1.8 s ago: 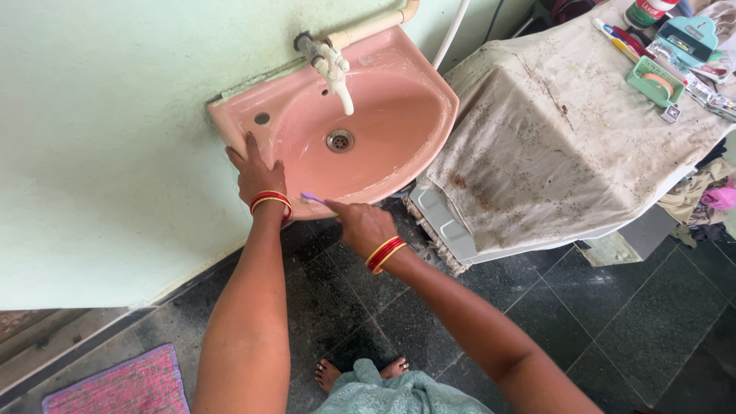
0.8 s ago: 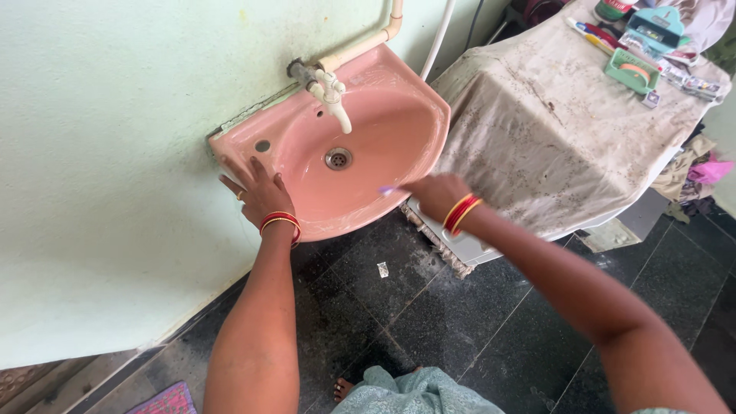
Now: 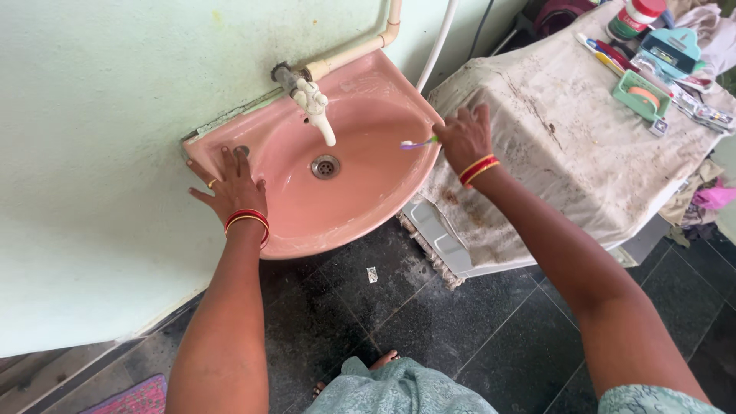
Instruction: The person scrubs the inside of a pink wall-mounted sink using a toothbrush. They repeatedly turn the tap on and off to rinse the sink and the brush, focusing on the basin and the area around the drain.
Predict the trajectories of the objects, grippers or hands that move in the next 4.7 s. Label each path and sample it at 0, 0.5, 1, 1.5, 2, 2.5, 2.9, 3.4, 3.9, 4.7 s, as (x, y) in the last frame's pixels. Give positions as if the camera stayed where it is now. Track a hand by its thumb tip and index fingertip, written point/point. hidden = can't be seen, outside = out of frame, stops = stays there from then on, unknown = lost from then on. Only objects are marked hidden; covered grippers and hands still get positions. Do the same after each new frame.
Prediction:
purple and green toothbrush: (424, 143) (359, 99) (403, 114) (412, 116) (347, 104) (434, 112) (453, 140) (449, 167) (442, 187) (326, 265)
left hand: (258, 182)/(236, 146) (261, 181)/(241, 142) (261, 180)/(235, 137) (265, 189)/(236, 135) (269, 187)/(241, 133) (271, 182)/(241, 127) (270, 183)/(242, 128) (272, 180)/(245, 125) (273, 180)/(248, 124) (278, 169)/(246, 123)
right hand: (440, 135)/(440, 138) (362, 81)/(368, 87) (404, 99)/(411, 101) (429, 87)/(427, 95) (358, 90)/(353, 88) (457, 109)/(450, 106) (482, 145)/(471, 145) (467, 184)/(464, 180) (457, 201)/(454, 201) (347, 277)/(340, 288)

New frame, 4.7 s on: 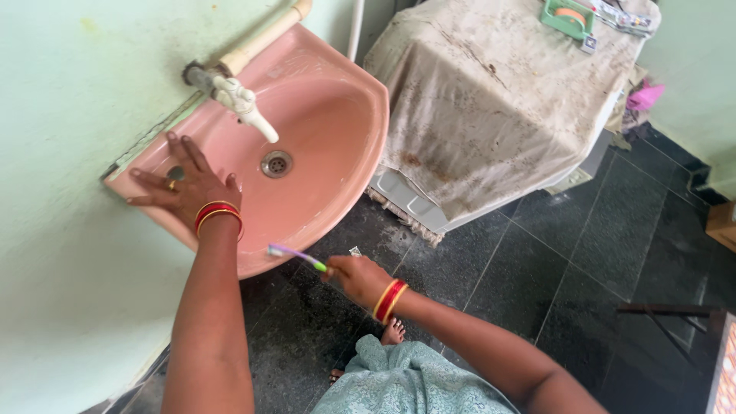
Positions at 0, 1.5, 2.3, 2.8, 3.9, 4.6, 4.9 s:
purple and green toothbrush: (307, 259) (314, 67) (226, 151) (258, 136) (292, 96) (275, 102) (352, 94)
left hand: (232, 175)/(183, 133) (203, 199)/(169, 158) (203, 201)/(160, 155) (206, 199)/(167, 158) (210, 199)/(172, 163) stops
right hand: (331, 266)/(327, 277) (329, 96)/(317, 64) (253, 176)/(233, 152) (281, 149)/(280, 139) (291, 75)/(295, 73) (275, 74)/(268, 69) (362, 66)/(360, 69)

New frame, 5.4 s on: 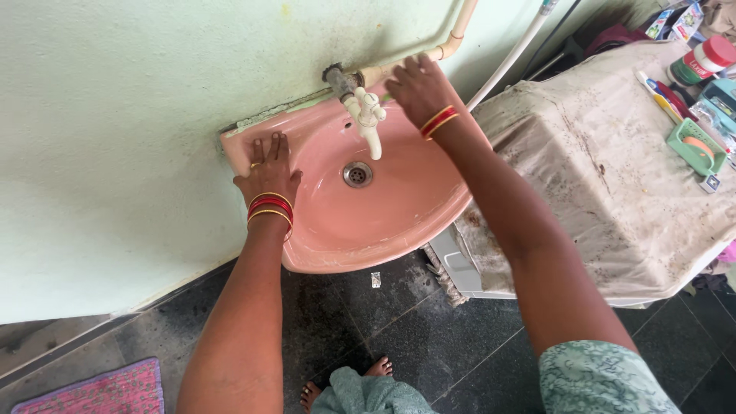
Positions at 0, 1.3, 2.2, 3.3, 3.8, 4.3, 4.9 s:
purple and green toothbrush: (388, 98) (424, 180) (314, 211) (350, 162) (309, 187) (305, 221) (333, 264)
left hand: (297, 176)/(281, 134) (298, 177)/(281, 136) (297, 168)/(282, 135) (297, 165)/(282, 135) (279, 169)/(279, 131) (276, 166)/(279, 132) (278, 155)/(282, 131)
right hand: (401, 93)/(396, 86) (438, 178)/(424, 179) (321, 227)/(321, 213) (343, 184)/(353, 169) (306, 207)/(312, 197) (303, 248)/(314, 232) (339, 288)/(334, 263)

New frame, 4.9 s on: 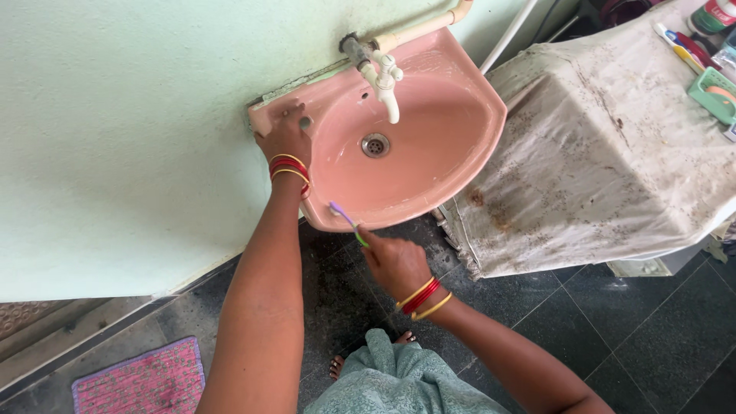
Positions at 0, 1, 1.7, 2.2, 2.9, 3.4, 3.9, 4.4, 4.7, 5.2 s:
purple and green toothbrush: (353, 227) (321, 146) (328, 127) (433, 88) (372, 173) (373, 113) (372, 112) (354, 131) (358, 124) (355, 132)
left hand: (297, 128)/(301, 104) (297, 152)/(262, 128) (319, 160)/(266, 113) (322, 156)/(268, 108) (324, 153)/(269, 110) (328, 153)/(273, 107) stops
right hand: (359, 250)/(354, 226) (340, 164)/(329, 146) (362, 144)/(342, 122) (433, 112)/(438, 99) (396, 158)/(394, 160) (401, 87)/(399, 86) (404, 97)/(402, 90) (378, 109)/(376, 99) (383, 115)/(382, 105) (372, 135)/(367, 126)

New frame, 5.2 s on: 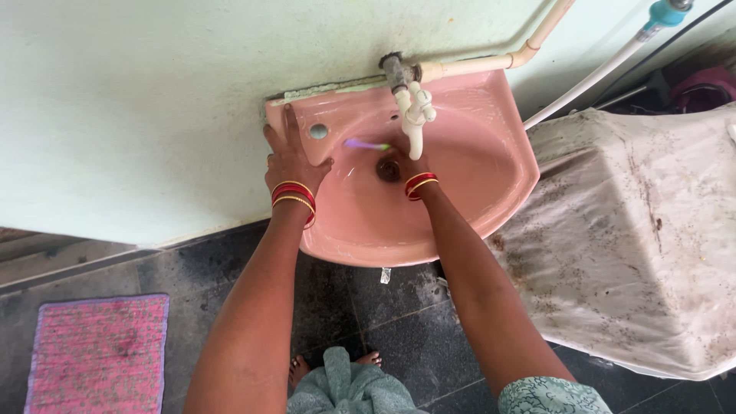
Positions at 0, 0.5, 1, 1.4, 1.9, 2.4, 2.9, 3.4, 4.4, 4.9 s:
purple and green toothbrush: (374, 146) (397, 128) (412, 134) (425, 140) (403, 133) (377, 137) (342, 139) (375, 144) (418, 139) (419, 145)
left hand: (332, 164)/(284, 104) (332, 165)/(283, 105) (330, 165)/(280, 104) (332, 165)/(281, 102) (332, 163)/(281, 100) (332, 165)/(281, 103) (332, 163)/(281, 101) (333, 166)/(280, 102) (321, 172)/(293, 117) (323, 186)/(303, 136)
right hand: (390, 154)/(387, 144) (402, 153)/(402, 149) (403, 158)/(402, 149) (416, 158)/(415, 157) (398, 156)/(402, 152) (386, 165)/(386, 159) (370, 167)/(368, 158) (389, 167)/(391, 169) (406, 168)/(421, 143) (400, 170)/(422, 145)

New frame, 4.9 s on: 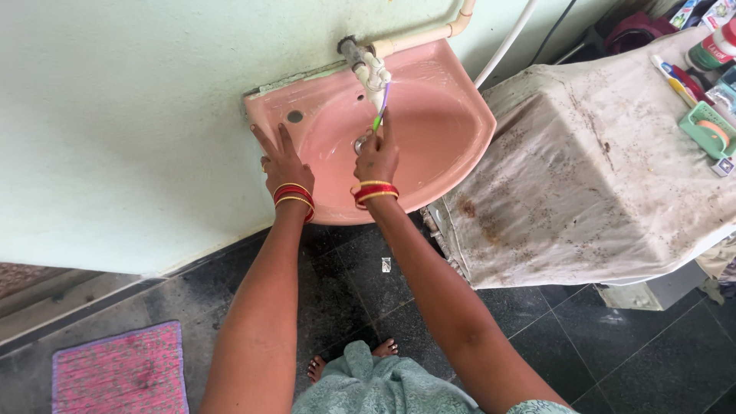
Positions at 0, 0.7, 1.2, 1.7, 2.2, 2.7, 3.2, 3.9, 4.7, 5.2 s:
purple and green toothbrush: (382, 110) (366, 107) (367, 102) (372, 102) (390, 115) (386, 108) (406, 114) (377, 108) stops
left hand: (305, 168)/(278, 124) (305, 168)/(277, 123) (303, 168)/(277, 122) (304, 163)/(273, 116) (301, 168)/(272, 120) (301, 170)/(272, 119) (304, 168)/(273, 117) (303, 166)/(272, 116) stops
right hand: (370, 136)/(385, 111) (351, 121)/(358, 116) (352, 109)/(352, 108) (356, 111)/(354, 116) (389, 142)/(396, 114) (408, 132)/(402, 125) (426, 133)/(422, 125) (371, 127)/(360, 138) (378, 110)/(367, 124) (376, 119)/(367, 135)

